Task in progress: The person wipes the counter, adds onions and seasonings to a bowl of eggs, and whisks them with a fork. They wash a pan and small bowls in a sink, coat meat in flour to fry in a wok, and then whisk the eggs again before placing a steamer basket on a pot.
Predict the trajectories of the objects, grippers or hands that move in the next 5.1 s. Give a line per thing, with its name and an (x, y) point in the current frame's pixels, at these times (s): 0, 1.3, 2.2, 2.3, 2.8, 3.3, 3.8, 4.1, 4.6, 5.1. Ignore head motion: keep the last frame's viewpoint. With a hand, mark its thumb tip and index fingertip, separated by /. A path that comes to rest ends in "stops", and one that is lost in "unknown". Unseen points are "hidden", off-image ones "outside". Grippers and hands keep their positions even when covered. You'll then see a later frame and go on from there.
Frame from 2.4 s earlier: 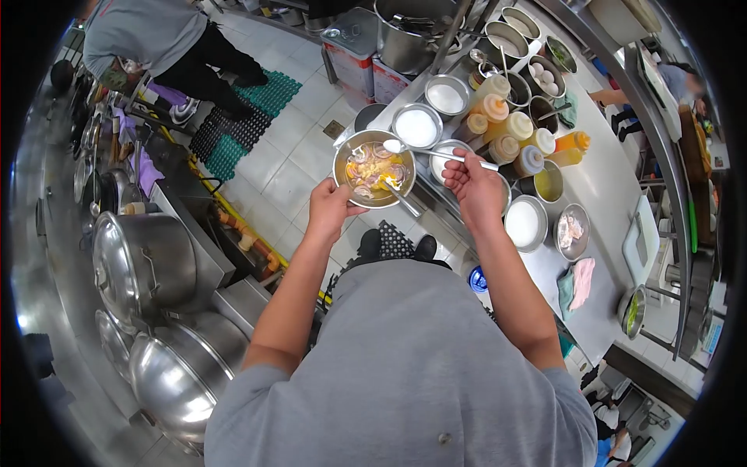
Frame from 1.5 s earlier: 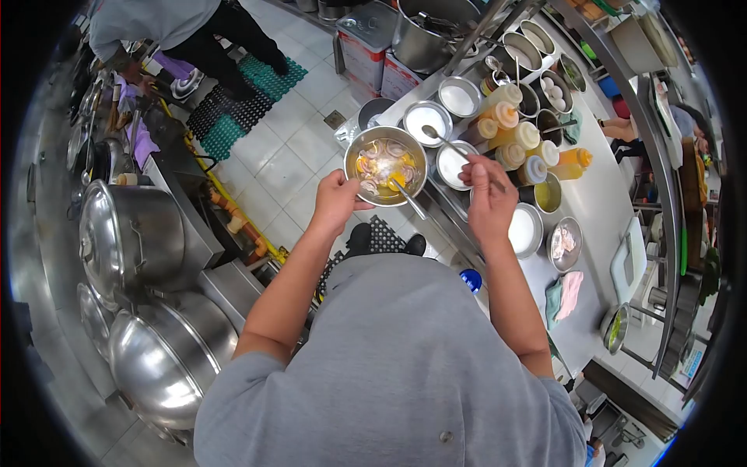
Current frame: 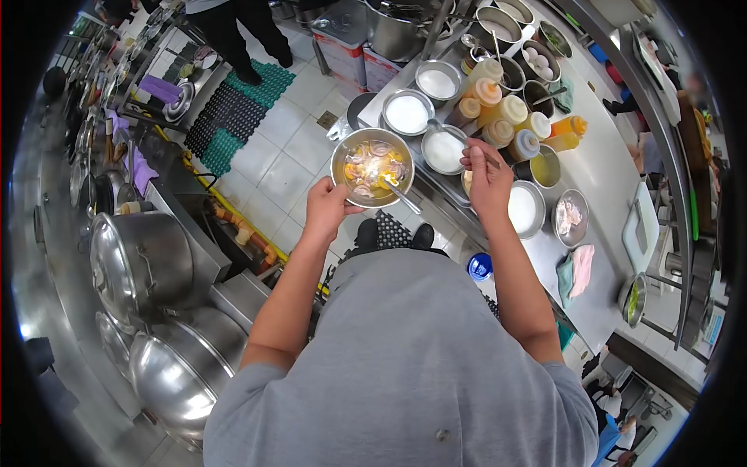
steel bowl of eggs and onions: (372, 168) (385, 174) (399, 186) (400, 185) (404, 187) (404, 191) (380, 185) (372, 178) (373, 175) (373, 182)
metal seasoning spoon: (462, 141) (466, 164) (498, 193) (499, 193) (509, 197) (474, 173) (433, 122) (440, 124) (443, 128) (428, 145)
metal fork: (402, 195) (414, 204) (426, 216) (429, 216) (432, 219) (432, 220) (413, 211) (405, 204) (406, 199) (408, 206)
left hand: (345, 186)/(346, 188) (356, 192)/(360, 190) (367, 199)/(371, 200) (369, 199)/(372, 201) (373, 202)/(377, 199) (374, 202)/(375, 207) (354, 201)/(353, 206) (348, 196)/(346, 201) (345, 193)/(348, 195) (347, 198)/(346, 203)
right hand: (475, 148)/(467, 142) (498, 170)/(482, 167) (515, 195)/(504, 191) (516, 195)/(505, 192) (532, 204)/(521, 198) (498, 190)/(485, 184) (449, 120)/(440, 122) (464, 121)/(451, 120) (467, 127)/(455, 125) (434, 167)/(431, 155)

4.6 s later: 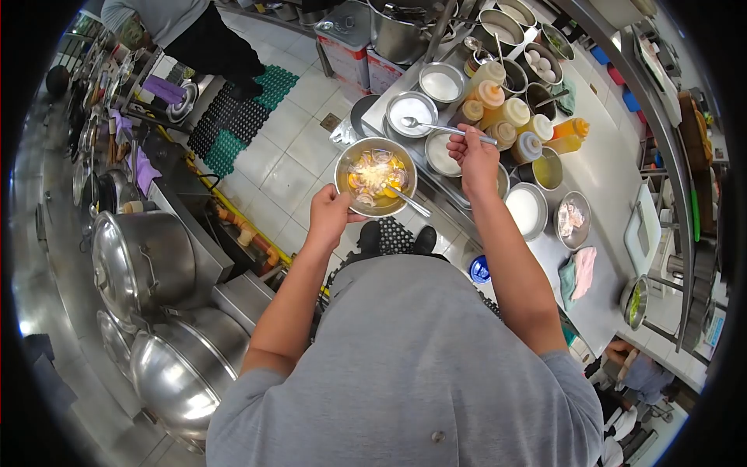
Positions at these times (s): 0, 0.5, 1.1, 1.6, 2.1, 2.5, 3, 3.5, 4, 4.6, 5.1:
steel bowl of eggs and onions: (376, 176) (376, 183) (415, 219) (537, 298) (595, 306) (600, 301) (600, 301) (600, 301) (600, 301) hidden hidden
metal seasoning spoon: (446, 130) (431, 147) (469, 160) (469, 160) hidden hidden hidden hidden hidden hidden hidden
steel bowl with flour: (573, 219) (573, 219) (573, 219) (573, 219) (573, 219) (573, 219) (574, 218) (559, 393) (504, 462) outside outside
metal fork: (409, 201) (410, 208) (432, 256) (528, 332) (591, 330) (597, 322) (597, 322) (597, 322) hidden hidden hidden
left hand: (348, 195)/(351, 196) (350, 199)/(349, 204) (384, 223)/(386, 222) (521, 289)/(521, 286) (588, 300)/(587, 298) (602, 289)/(595, 284) (575, 189)/(573, 184) (572, 370)/(572, 371) (516, 454)/(515, 455) outside outside
right hand: (470, 129)/(458, 127) (437, 168)/(434, 157) (485, 191)/(494, 187) (514, 344)/(518, 341) (510, 387)/(509, 385) (484, 387)/(483, 387) (521, 368)/(522, 366) (555, 407)/(556, 404) (506, 462)/(501, 465) outside outside

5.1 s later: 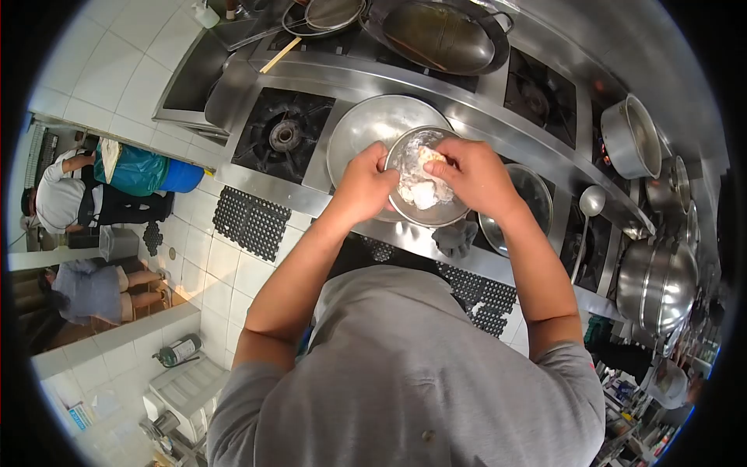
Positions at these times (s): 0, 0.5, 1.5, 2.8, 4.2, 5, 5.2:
steel bowl with flour: (428, 176) (425, 104) (352, 116) (395, 84) (404, 101) (407, 79) (392, 87)
floured meat piece: (430, 161) (438, 72) (443, 40) (428, 29) hidden hidden hidden
floured meat piece: hidden hidden hidden hidden (398, 92) (443, 8) (451, 15)
left hand: (396, 173)/(392, 171) (389, 103)/(382, 102) (322, 128)/(316, 129) (363, 90)/(358, 92) (372, 103)/(367, 105) (374, 81)/(371, 83) (361, 91)/(357, 95)
right hand: (433, 167)/(439, 162) (444, 61)/(448, 66) (446, 13)/(452, 15) (425, 4)/(421, 0) (409, 93)/(400, 82) (440, 1)/outside (449, 9)/(451, 2)

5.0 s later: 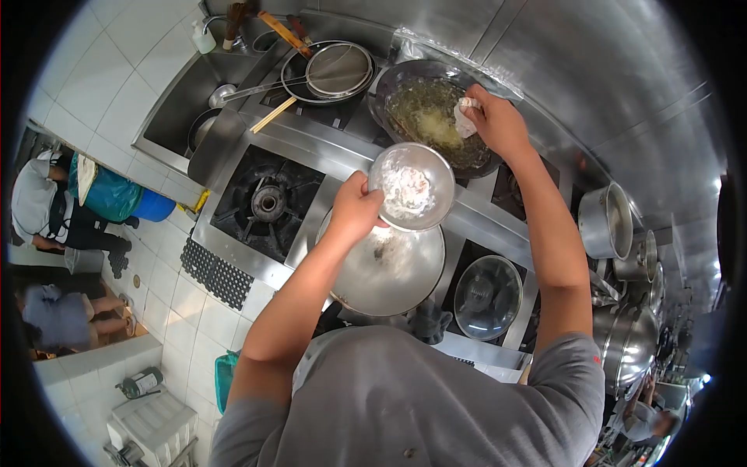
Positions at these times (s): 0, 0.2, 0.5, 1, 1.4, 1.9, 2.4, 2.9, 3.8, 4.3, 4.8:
steel bowl with flour: (411, 187) (395, 192) (374, 196) (388, 203) (405, 218) (413, 205) (367, 202) (211, 303) (132, 192) (180, 105) (217, 92)
floured meat piece: (466, 117) (463, 111) (445, 110) hidden hidden hidden hidden hidden hidden hidden hidden
floured meat piece: (411, 187) (399, 195) (380, 197) (392, 202) (403, 209) (415, 192) (452, 129) hidden hidden hidden hidden
left hand: (381, 192)/(377, 194) (366, 202)/(361, 206) (346, 210)/(339, 213) (361, 213)/(355, 214) (373, 219)/(365, 221) (385, 206)/(381, 207) (333, 215)/(333, 211) (203, 324)/(205, 318) (129, 208)/(133, 207) (178, 115)/(180, 117) (217, 93)/(219, 100)
right hand: (465, 109)/(470, 99) (463, 105)/(467, 95) (455, 104)/(460, 100) (417, 174)/(416, 165) (422, 221)/(410, 209) (422, 190)/(421, 177) (456, 128)/(459, 121) (456, 114)/(461, 108) (140, 218)/(143, 207) (148, 162)/(153, 147) (164, 124)/(174, 121)

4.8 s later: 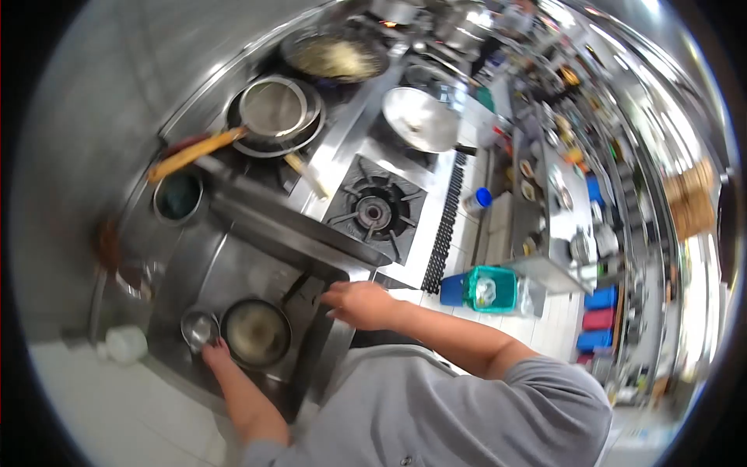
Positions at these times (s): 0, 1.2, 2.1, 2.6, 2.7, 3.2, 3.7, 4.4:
left hand: (199, 334)/(207, 332) (151, 289)/(162, 279) (177, 296)/(175, 293) (140, 288)/(129, 281) (135, 285)/(127, 281) (155, 276)/(150, 276) (174, 275)/(162, 272) (335, 334)/(323, 344)
right hand: (335, 317)/(327, 302) (159, 296)/(160, 291) (177, 324)/(183, 324) (416, 306)/(420, 304) (452, 307)/(457, 307) (491, 359)/(495, 360) (482, 340)/(484, 336) (489, 321)/(489, 317)

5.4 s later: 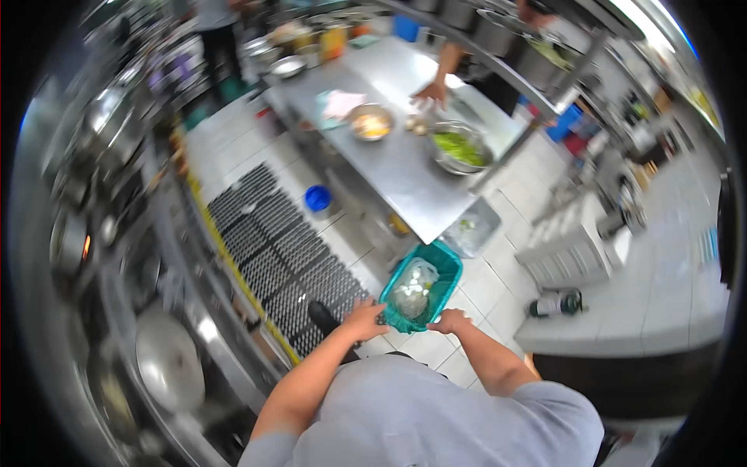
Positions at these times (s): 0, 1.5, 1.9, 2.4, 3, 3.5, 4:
left hand: (392, 324)/(385, 303) (248, 274)/(254, 281) (277, 326)/(290, 338) outside outside outside outside
right hand: (425, 318)/(435, 309) (345, 116)/(346, 113) (267, 137)/(271, 134) (260, 225)/(258, 220) (274, 244)/(279, 238) (278, 252)/(281, 247) (300, 247)/(299, 244)

